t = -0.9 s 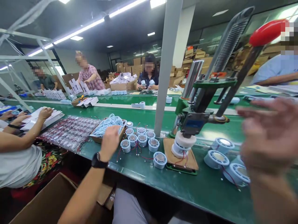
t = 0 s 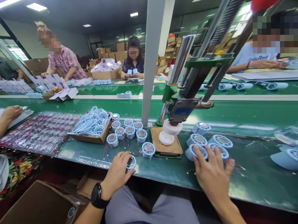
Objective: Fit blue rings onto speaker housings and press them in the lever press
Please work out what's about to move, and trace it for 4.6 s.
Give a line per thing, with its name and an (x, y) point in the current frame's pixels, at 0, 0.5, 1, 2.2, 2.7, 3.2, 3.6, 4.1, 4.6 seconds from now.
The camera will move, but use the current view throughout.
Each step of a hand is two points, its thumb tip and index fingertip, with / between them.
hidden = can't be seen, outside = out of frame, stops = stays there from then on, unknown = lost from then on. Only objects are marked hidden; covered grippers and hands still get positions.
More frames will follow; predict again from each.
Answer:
press lever with red knob: (230, 57) (230, 57) (230, 57) (233, 49) (233, 50) (232, 51) (236, 53) stops
blue speaker housing: (197, 153) (204, 153) stops
blue speaker housing: (148, 150) (146, 160) (146, 162) (169, 133) (167, 138) (167, 138) (165, 135) (169, 137) (179, 162)
blue speaker housing: (142, 136) (142, 136) (142, 136) (142, 136) (141, 135) (146, 146) stops
blue slotted ring: (199, 151) (207, 151) stops
blue slotted ring: (130, 162) (122, 158) (146, 159) hidden hidden hidden (163, 132) (170, 145) (180, 161)
left hand: (130, 170)/(133, 160) (124, 162)/(118, 149) (146, 165)/(141, 145) (176, 137)/(169, 125) (145, 145)/(149, 133) (126, 136)/(130, 129) (100, 119)/(102, 119) (125, 154)/(128, 149) (131, 159)/(132, 150)
right hand: (197, 157)/(196, 147) (139, 160)/(138, 158) (144, 165)/(151, 147) outside/(234, 27) unknown

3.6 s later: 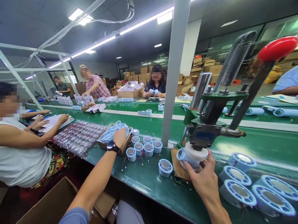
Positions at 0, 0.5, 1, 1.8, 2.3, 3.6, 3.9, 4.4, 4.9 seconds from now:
press lever with red knob: (255, 88) (255, 88) (255, 88) (255, 88) (255, 88) (255, 88) (255, 88) (256, 87) outside
blue speaker housing: (189, 159) (192, 161) (206, 196) (245, 202) stops
blue speaker housing: (165, 168) (165, 168) (165, 168) (165, 168) (182, 189) (171, 179) (175, 165) (197, 160) (200, 161)
blue slotted ring: (185, 155) (195, 171) (209, 192) (252, 197) stops
blue slotted ring: hidden (148, 172) (148, 172) (151, 176) (150, 181) (169, 181) (171, 166) hidden hidden
left hand: (124, 130)/(125, 132) (143, 169)/(146, 164) (148, 176)/(150, 167) (152, 181)/(151, 169) (153, 189)/(152, 168) (168, 189)/(166, 169) (174, 174)/(172, 160) (198, 164)/(194, 150) (158, 150)/(167, 148)
right hand: (183, 160)/(205, 151) (191, 162)/(208, 153) (206, 203)/(203, 187) (192, 186)/(185, 167) (188, 203)/(175, 185) (171, 190)/(169, 172) (214, 160)/(213, 138) outside/(262, 48) outside

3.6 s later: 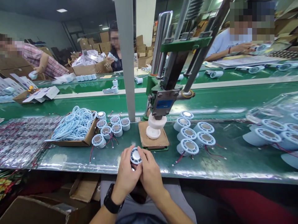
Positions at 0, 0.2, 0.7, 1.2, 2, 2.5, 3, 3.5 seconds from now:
press lever with red knob: (205, 49) (205, 49) (204, 39) (259, 116) (205, 39) stops
blue speaker housing: (188, 148) (188, 148) (188, 148) (188, 148) (188, 148) (196, 148) stops
blue speaker housing: (136, 158) (137, 146) (156, 135) (158, 139) (161, 129) (178, 143) (180, 143) (180, 143)
blue speaker housing: (125, 124) (125, 124) (125, 124) (124, 122) (134, 146) (134, 146) (132, 149) (139, 158)
blue slotted ring: (136, 156) (137, 142) hidden hidden (162, 127) (180, 140) stops
blue slotted ring: hidden hidden hidden hidden hidden (113, 152) (121, 159) (130, 157)
left hand: (137, 162)/(134, 145) (140, 148)/(137, 136) (158, 132)/(155, 120) (126, 129)/(133, 124) (88, 122)/(88, 121) (104, 147)/(109, 141) (121, 165)/(124, 150) (130, 161)/(124, 143)
right hand: (140, 162)/(137, 147) (170, 129)/(168, 106) outside (296, 146)/(294, 101) (155, 129)/(168, 117) (178, 145)/(175, 136) (129, 155)/(126, 148) (139, 163)/(139, 148)

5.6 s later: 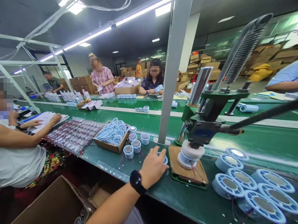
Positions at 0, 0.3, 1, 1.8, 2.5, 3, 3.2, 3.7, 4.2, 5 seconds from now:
blue speaker housing: (188, 159) (188, 159) (189, 157) (213, 184) (228, 189) stops
blue speaker housing: (162, 160) (163, 163) (163, 163) (163, 163) (163, 161) (170, 184) (169, 184) stops
blue slotted ring: hidden hidden hidden (215, 181) (231, 186) stops
blue slotted ring: hidden hidden hidden (147, 171) (148, 170) (166, 179) (169, 180) (169, 180) (147, 169) (148, 169)
left hand: (165, 164)/(165, 150) (131, 137)/(135, 133) (123, 126)/(125, 127) (147, 174)/(148, 172) (147, 177)/(149, 165) (161, 185)/(164, 165) (167, 188)/(174, 168) (166, 188)/(169, 165) (147, 174)/(151, 161) (130, 159)/(131, 163)

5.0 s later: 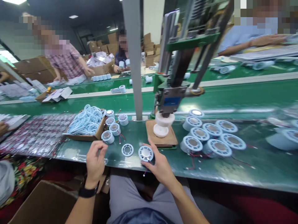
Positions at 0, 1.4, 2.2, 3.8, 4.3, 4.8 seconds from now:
press lever with red knob: (212, 47) (212, 47) (198, 42) (217, 31) stops
blue speaker housing: (146, 155) (145, 157) (159, 128) (165, 129) (256, 160) (249, 158)
blue slotted ring: (128, 150) (145, 153) hidden (165, 127) (263, 158) (258, 156)
left hand: (107, 148)/(108, 150) (146, 160)/(143, 140) (169, 127)/(163, 120) unknown
right hand: (143, 161)/(146, 139) (144, 160)/(146, 139) outside (159, 132)/(172, 116) (256, 160)/(275, 151) (109, 174)/(105, 160)

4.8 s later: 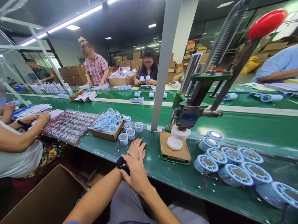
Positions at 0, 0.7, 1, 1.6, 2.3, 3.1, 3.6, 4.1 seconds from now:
blue speaker housing: (139, 127) (137, 127) (147, 137) (151, 157) (153, 160) (165, 165) (166, 166) (159, 163)
blue slotted ring: hidden hidden hidden hidden (116, 118) (146, 156) (147, 157) (159, 161)
left hand: (143, 150)/(146, 144) (143, 151)/(145, 145) (142, 150)/(147, 146) (112, 118)/(114, 119) (113, 120)/(115, 120) (137, 157)/(144, 158) (146, 164)/(147, 144) (156, 167)/(164, 146)
right hand: (121, 169)/(120, 156) (137, 129)/(136, 122) (145, 141)/(142, 134) (150, 164)/(145, 160) (149, 161)/(147, 158) (165, 171)/(159, 163) (164, 170)/(163, 160) (160, 169)/(159, 152)

